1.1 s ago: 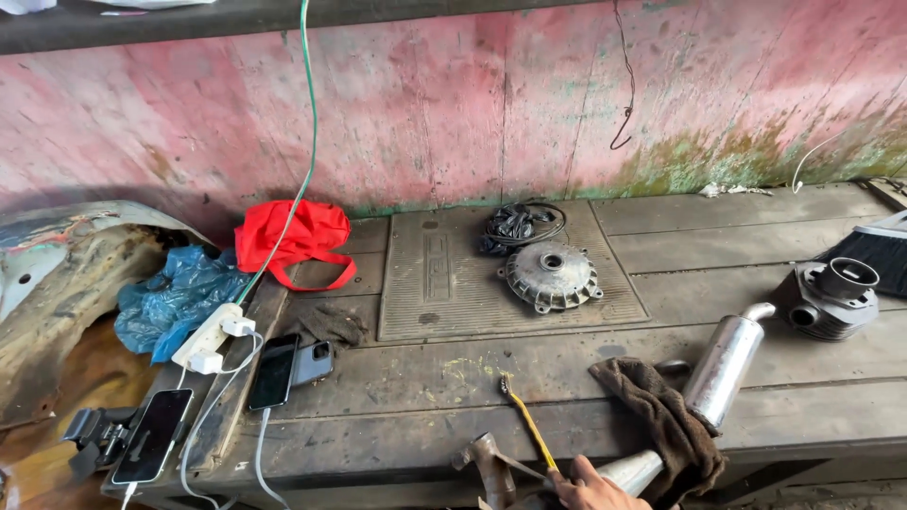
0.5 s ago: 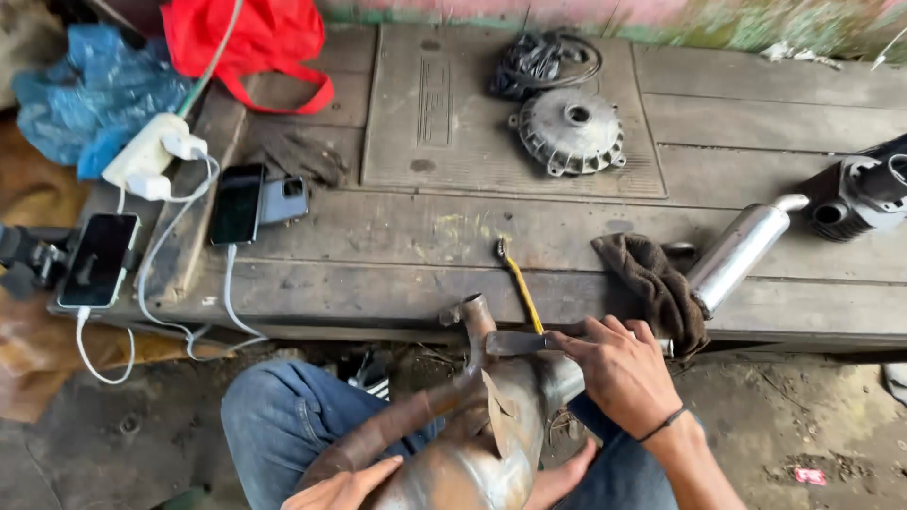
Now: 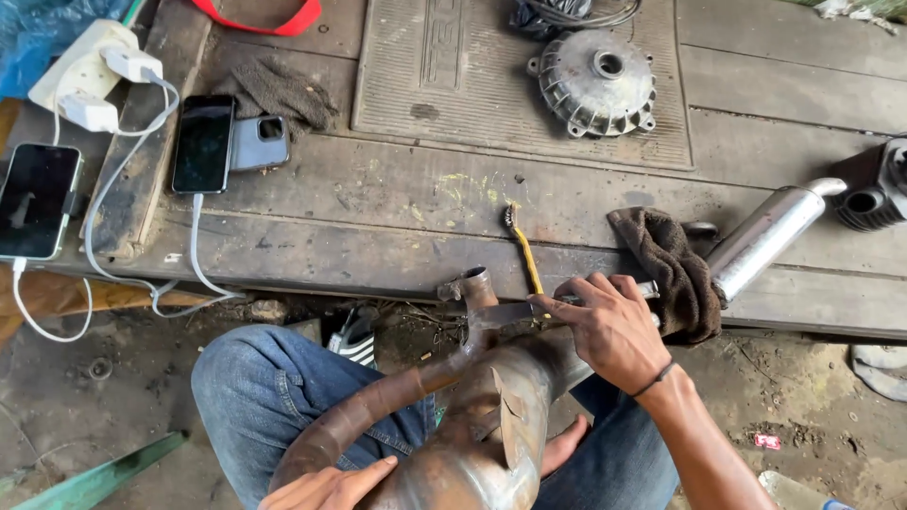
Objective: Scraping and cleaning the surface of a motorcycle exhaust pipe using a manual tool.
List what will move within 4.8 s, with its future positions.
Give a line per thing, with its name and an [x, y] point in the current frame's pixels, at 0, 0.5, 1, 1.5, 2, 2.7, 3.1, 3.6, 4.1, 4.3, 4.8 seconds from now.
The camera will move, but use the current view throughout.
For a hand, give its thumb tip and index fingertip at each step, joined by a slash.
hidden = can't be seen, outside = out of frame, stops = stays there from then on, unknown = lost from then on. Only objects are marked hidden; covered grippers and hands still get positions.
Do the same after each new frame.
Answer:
rusty motorcycle exhaust pipe with chrome silencer: [510, 385] [509, 375] [490, 382] [478, 396] [465, 396] [497, 389] [467, 402] [467, 395] [455, 387] stops
metal scraper with chrome handle: [564, 303] [555, 298] [556, 316] [555, 321] [547, 311] [539, 314] [532, 309] [537, 312] [514, 310] [517, 312] [526, 312]
left hand: [400, 498]/[398, 452] [402, 501]/[396, 452] [382, 490]/[389, 457] outside/[404, 447] outside/[395, 453] [407, 474]/[413, 421] outside/[392, 451] [392, 498]/[396, 452] [380, 489]/[401, 452] [371, 487]/[401, 451] [364, 482]/[398, 452]
right hand: [580, 320]/[532, 301] [575, 315]/[527, 297] [570, 338]/[524, 310] [565, 334]/[520, 305] [559, 325]/[516, 298] [537, 329]/[507, 304] [537, 328]/[501, 296] [557, 333]/[506, 296] [563, 332]/[491, 302] [570, 335]/[483, 304] [553, 311]/[499, 301]

